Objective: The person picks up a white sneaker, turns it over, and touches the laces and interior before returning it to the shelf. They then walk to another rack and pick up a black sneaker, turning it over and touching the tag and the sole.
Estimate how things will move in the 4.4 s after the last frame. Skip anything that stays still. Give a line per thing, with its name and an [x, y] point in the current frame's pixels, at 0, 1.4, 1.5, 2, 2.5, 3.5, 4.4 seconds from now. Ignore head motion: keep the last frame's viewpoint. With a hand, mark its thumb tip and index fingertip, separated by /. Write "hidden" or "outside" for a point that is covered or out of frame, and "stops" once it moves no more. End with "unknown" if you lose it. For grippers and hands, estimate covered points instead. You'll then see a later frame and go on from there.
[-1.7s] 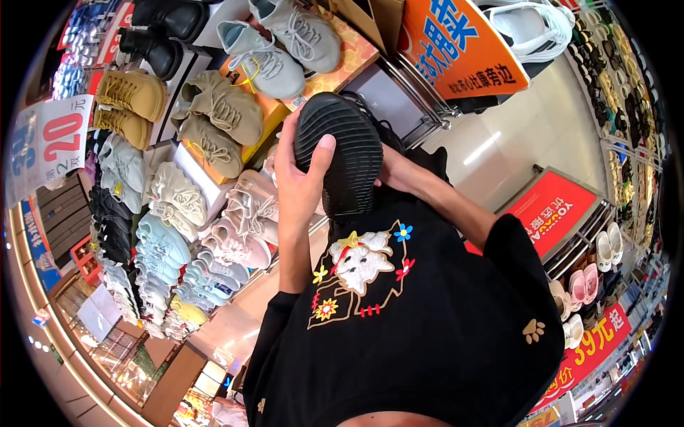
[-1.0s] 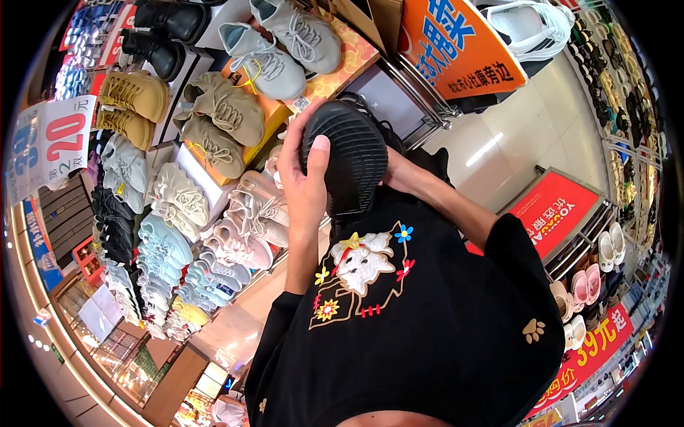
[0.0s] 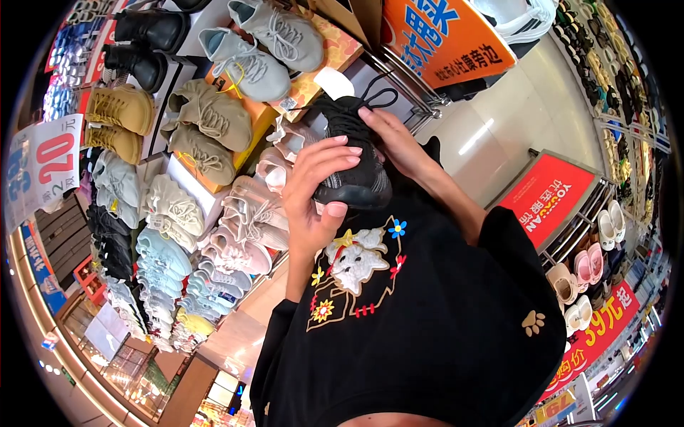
black knit sneaker with grey pattern: [355, 158] [392, 160] [396, 162] [401, 158] [405, 154] [404, 163] [406, 162]
left hand: [348, 203]/[350, 158] [267, 170]/[283, 151] [276, 167]/[292, 151] [296, 171]/[325, 162] [302, 164]/[331, 158] [317, 164]/[321, 153] [329, 174]/[322, 159]
right hand: [364, 108]/[355, 131] [371, 111]/[347, 116] [378, 111]/[353, 116] [396, 108]/[369, 108] [410, 107]/[382, 102] [385, 108]/[365, 123] [383, 114]/[371, 130]

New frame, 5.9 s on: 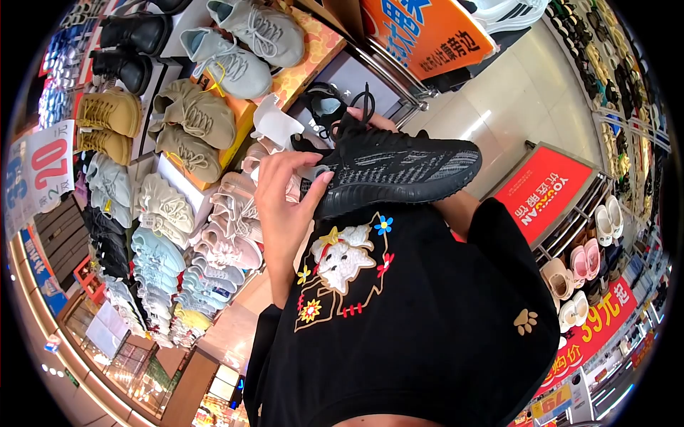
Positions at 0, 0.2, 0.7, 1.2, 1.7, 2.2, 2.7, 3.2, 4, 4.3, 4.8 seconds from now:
black knit sneaker with grey pattern: [391, 171] [391, 169] [387, 165] [385, 163] [383, 159] [383, 163] [357, 139] [271, 139] [265, 140] [258, 149] [267, 152]
left hand: [324, 176]/[314, 160] [320, 170]/[315, 158] [310, 162]/[311, 154] [310, 165]/[309, 151] [305, 158]/[306, 146] [308, 161]/[306, 148] [334, 179]/[302, 141] [244, 168]/[252, 140] [238, 143]/[263, 111] [238, 153]/[266, 119] [228, 165]/[276, 127]
right hand: [357, 112]/[336, 124] [356, 117]/[337, 116] [347, 122]/[331, 112] [351, 111]/[334, 112] [351, 114]/[335, 108] [349, 111]/[329, 123] [353, 109]/[333, 105] [341, 116]/[325, 111] [322, 160]/[307, 134] [328, 159]/[310, 145] [323, 167]/[304, 156]

